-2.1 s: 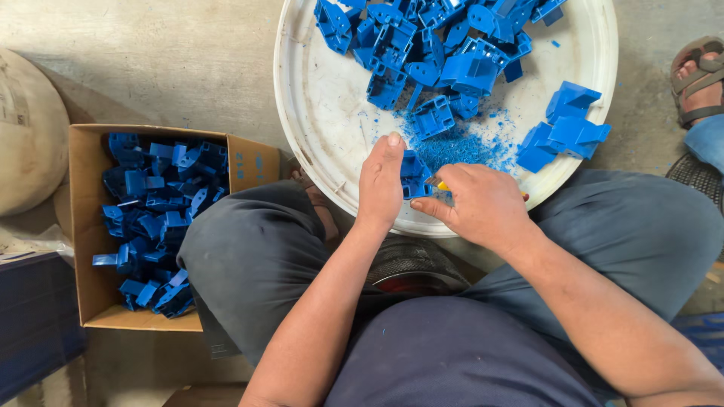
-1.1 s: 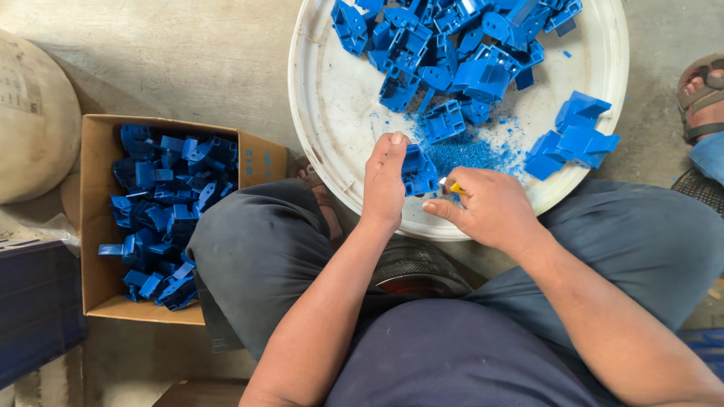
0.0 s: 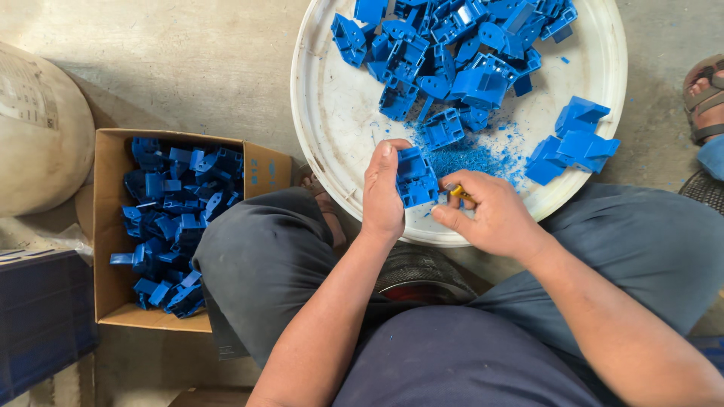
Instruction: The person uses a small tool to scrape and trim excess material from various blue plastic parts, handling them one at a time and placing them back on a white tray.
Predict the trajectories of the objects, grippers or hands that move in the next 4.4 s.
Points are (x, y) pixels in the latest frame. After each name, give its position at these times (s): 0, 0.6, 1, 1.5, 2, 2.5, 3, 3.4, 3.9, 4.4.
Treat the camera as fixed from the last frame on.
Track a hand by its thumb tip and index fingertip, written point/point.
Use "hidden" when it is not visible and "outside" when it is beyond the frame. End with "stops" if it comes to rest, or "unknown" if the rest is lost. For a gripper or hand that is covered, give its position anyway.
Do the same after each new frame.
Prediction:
blue plastic housing part: (415, 177) (421, 182) (445, 197) (443, 114) (427, 132) (439, 168) (420, 171) (424, 179) (429, 175) (422, 173)
yellow utility knife: (459, 193) (459, 210) (464, 191) (474, 157) (453, 185) (453, 198) (445, 200) (444, 212) (448, 205) (449, 196)
left hand: (385, 147)/(410, 151) (393, 151)/(417, 156) (450, 177)/(440, 158) (418, 88)/(416, 109) (419, 108)/(414, 114) (435, 139)/(427, 149) (420, 144)/(410, 151) (425, 151)/(416, 155) (424, 146)/(417, 155) (417, 145)/(410, 154)
right hand: (436, 215)/(444, 192) (426, 220)/(453, 219) (442, 200)/(452, 202) (460, 149)/(447, 128) (458, 198)/(445, 203) (453, 209)/(446, 204) (445, 211)/(437, 213) (444, 221)/(432, 213) (447, 220)/(442, 206) (452, 216)/(446, 188)

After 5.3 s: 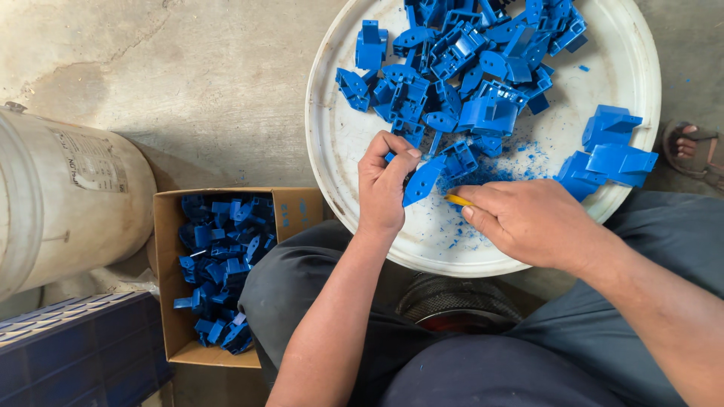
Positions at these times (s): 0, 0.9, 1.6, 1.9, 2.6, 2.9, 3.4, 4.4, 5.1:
blue plastic housing part: (420, 179) hidden (406, 167) (424, 169) (425, 166) (427, 166) (427, 167) (426, 168) (465, 177)
yellow utility knife: (460, 201) hidden (445, 196) (459, 186) (461, 184) (455, 181) (457, 185) (491, 164) (506, 139)
right hand: (465, 218)/(454, 196) (457, 170)/(446, 165) (452, 207)/(440, 187) (464, 197)/(457, 186) (461, 198)/(453, 180) (459, 200)/(450, 170) (462, 201)/(455, 171) (473, 182)/(482, 187) (505, 155)/(483, 152)

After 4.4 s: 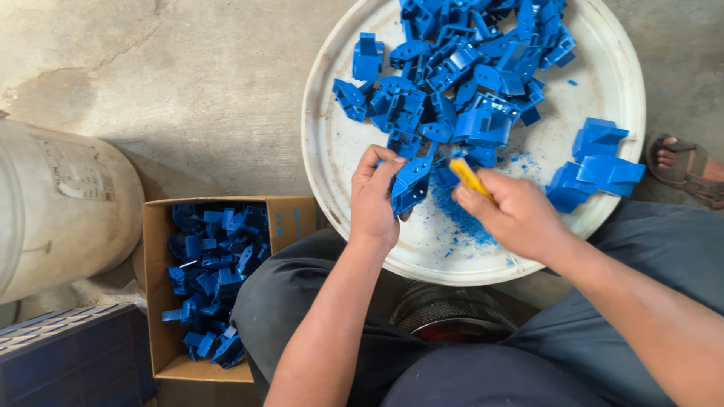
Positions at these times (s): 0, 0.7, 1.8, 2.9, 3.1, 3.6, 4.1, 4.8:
blue plastic housing part: (409, 185) (447, 195) (425, 199) (424, 196) stops
yellow utility knife: (472, 181) (485, 157) (457, 207) (459, 196) (459, 192) (470, 197) (465, 197) (462, 192)
left hand: (399, 160)/(398, 167) (453, 217)/(448, 171) (450, 236)/(446, 186) (468, 208)/(438, 175) (468, 206)/(435, 172) (460, 217)/(439, 171) (460, 218)/(437, 173) (460, 208)/(433, 173)
right hand: (455, 199)/(465, 203) (485, 173)/(465, 169) (460, 221)/(461, 201) (465, 211)/(457, 189) (467, 206)/(455, 185) (465, 210)/(460, 193) (464, 211)/(459, 191) (467, 205)/(458, 184)

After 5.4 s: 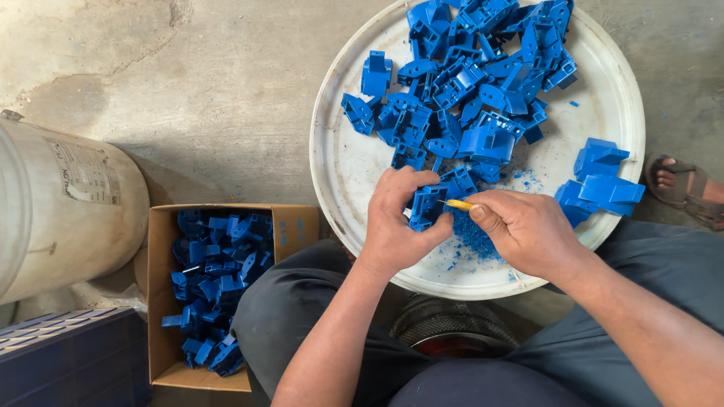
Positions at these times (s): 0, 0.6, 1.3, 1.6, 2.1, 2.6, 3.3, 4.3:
left hand: (445, 215)/(435, 185) (446, 219)/(440, 187) (445, 222)/(438, 190) (453, 222)/(435, 188) (466, 222)/(433, 186) (468, 225)/(438, 190) (465, 215)/(437, 183) (461, 220)/(439, 186)
right hand: (470, 212)/(466, 203) (468, 213)/(468, 205) (463, 217)/(457, 200) (464, 220)/(457, 192) (471, 208)/(464, 203) (466, 212)/(466, 218) (466, 214)/(460, 207) (468, 218)/(457, 194)

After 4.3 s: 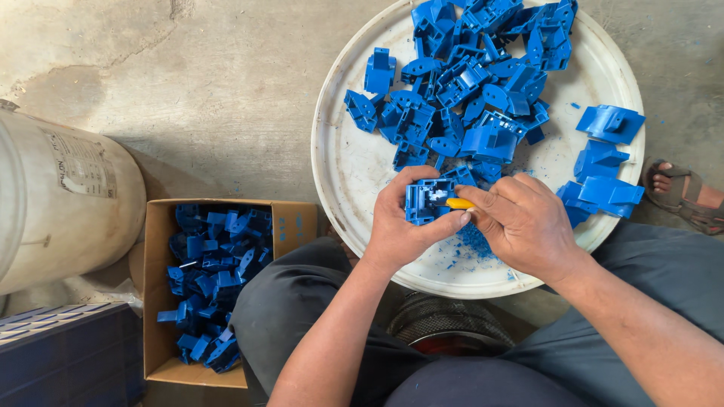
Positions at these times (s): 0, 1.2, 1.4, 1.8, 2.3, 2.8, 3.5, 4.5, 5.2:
yellow utility knife: (462, 203) (458, 203) (458, 204) (457, 215) (453, 216) (454, 219) (460, 218) (455, 217) (455, 223)
left hand: (463, 218)/(442, 183) (464, 218)/(442, 186) (462, 217)/(440, 184) (456, 227)/(446, 190) (452, 231)/(444, 194) (452, 233)/(444, 195) (454, 240)/(448, 197) stops
right hand: (470, 215)/(460, 191) (468, 216)/(459, 192) (469, 216)/(460, 192) (467, 220)/(462, 220) (459, 227)/(454, 215) (458, 231)/(455, 213) (461, 229)/(461, 208) (463, 223)/(461, 219) (462, 231)/(464, 221)

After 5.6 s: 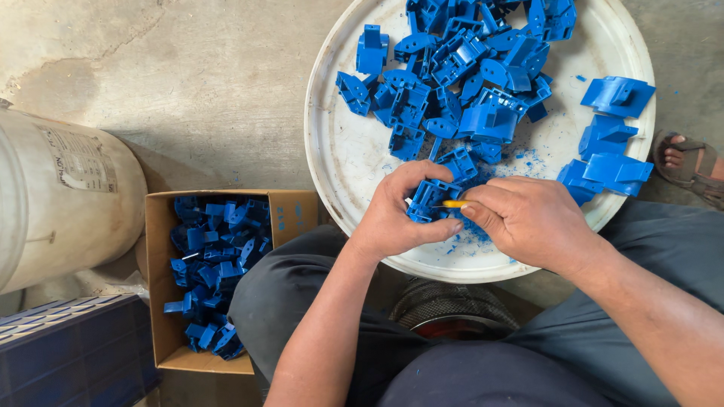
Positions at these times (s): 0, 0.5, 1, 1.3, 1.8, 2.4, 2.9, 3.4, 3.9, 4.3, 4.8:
blue plastic housing part: (432, 201) (434, 204) (434, 206) (432, 205) (434, 204) (433, 204) (432, 197) (464, 184) (453, 184) (437, 184) (428, 194)
yellow utility knife: (458, 203) (456, 207) (458, 210) (459, 209) (461, 204) (463, 210) (476, 198) (510, 169) (513, 166) (496, 180) (479, 185)
left hand: (455, 229)/(448, 181) (455, 233)/(448, 185) (454, 237)/(449, 190) (454, 235)/(447, 188) (456, 234)/(449, 185) (463, 233)/(449, 184) (469, 223)/(445, 171) (469, 212)/(451, 176) (471, 211)/(447, 168) (455, 202)/(431, 163) (433, 193)/(424, 166)
right hand: (464, 212)/(471, 203) (464, 216)/(469, 209) (468, 218)/(472, 209) (467, 218)/(473, 209) (466, 212)/(474, 204) (472, 216)/(474, 210) (481, 205)/(479, 195) (482, 180)/(479, 164) (489, 170)/(481, 158) (491, 169)/(473, 167) (476, 192)/(464, 178)

